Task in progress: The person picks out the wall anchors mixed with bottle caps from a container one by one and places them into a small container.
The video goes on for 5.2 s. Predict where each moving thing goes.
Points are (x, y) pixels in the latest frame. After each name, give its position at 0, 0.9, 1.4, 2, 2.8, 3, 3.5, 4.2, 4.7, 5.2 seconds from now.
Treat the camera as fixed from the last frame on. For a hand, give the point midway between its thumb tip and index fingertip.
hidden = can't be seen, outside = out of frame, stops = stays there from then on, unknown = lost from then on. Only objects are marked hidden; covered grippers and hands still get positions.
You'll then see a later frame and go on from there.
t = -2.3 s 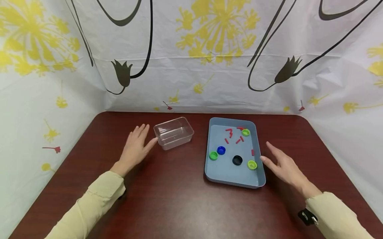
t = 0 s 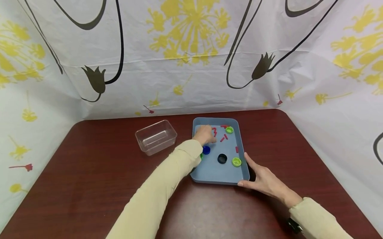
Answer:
red wall anchor: hidden hidden (209, 132) (156, 122) (165, 137) stops
left hand: (217, 138) (215, 140) (213, 134) (164, 125) (174, 125) (195, 125) (234, 139) (240, 149) stops

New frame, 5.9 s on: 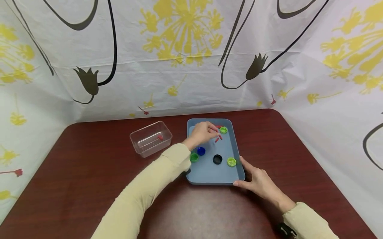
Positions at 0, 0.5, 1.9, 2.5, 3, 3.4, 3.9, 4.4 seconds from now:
red wall anchor: (217, 132) (179, 120) hidden hidden hidden (155, 143) stops
left hand: (221, 133) (185, 122) (163, 133) (202, 128) (216, 133) (220, 136) (221, 140) (221, 141)

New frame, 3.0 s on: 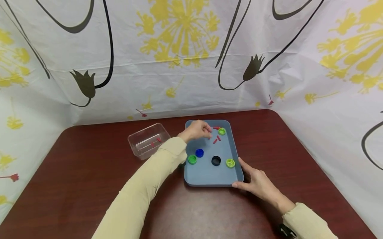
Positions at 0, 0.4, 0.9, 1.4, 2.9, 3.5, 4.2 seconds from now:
red wall anchor: (215, 141) (215, 141) (215, 141) (215, 140) (208, 129) (180, 123) (158, 128)
left hand: (214, 134) (218, 138) (219, 141) (220, 142) (212, 129) (186, 124) (164, 129)

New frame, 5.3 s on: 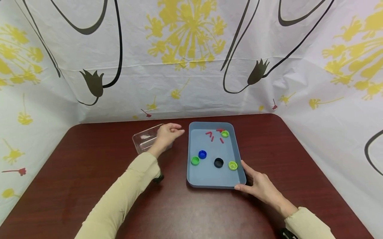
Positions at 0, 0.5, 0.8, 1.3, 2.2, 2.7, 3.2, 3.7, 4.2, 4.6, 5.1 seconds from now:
red wall anchor: (221, 140) (221, 140) (221, 140) (221, 140) (221, 140) (220, 141) (220, 141) (220, 140) (219, 139) (220, 136) (218, 130)
left hand: (186, 129) (219, 131) (223, 134) (225, 138) (225, 142) (220, 139) (223, 140) (224, 141) (223, 141) (224, 137) (221, 130)

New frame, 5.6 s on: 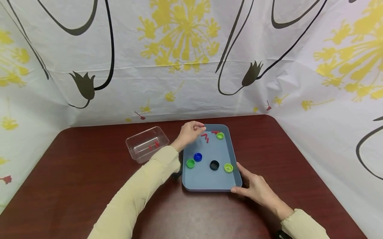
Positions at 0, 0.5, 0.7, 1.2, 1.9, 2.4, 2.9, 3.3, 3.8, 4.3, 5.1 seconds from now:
red wall anchor: (202, 128) (171, 129) (159, 130) (146, 137) (146, 138) (147, 139) (152, 147) stops
left hand: (208, 127) (177, 129) (164, 131) (152, 136) (152, 137) (152, 139) (153, 138) (165, 136) (189, 136) (206, 135) (210, 139)

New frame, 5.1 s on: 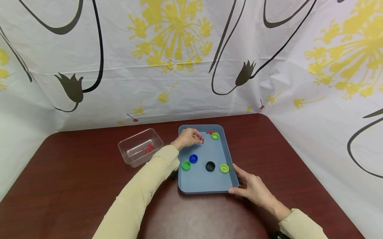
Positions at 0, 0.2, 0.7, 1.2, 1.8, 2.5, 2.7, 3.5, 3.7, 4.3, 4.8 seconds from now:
red wall anchor: (202, 141) (203, 141) (203, 141) (202, 141) (202, 141) (201, 136) (199, 136) (157, 136) (152, 140) (151, 147) (148, 150)
left hand: (205, 140) (206, 140) (207, 141) (207, 141) (206, 142) (206, 138) (203, 135) (164, 136) (158, 141) (155, 146) (175, 134)

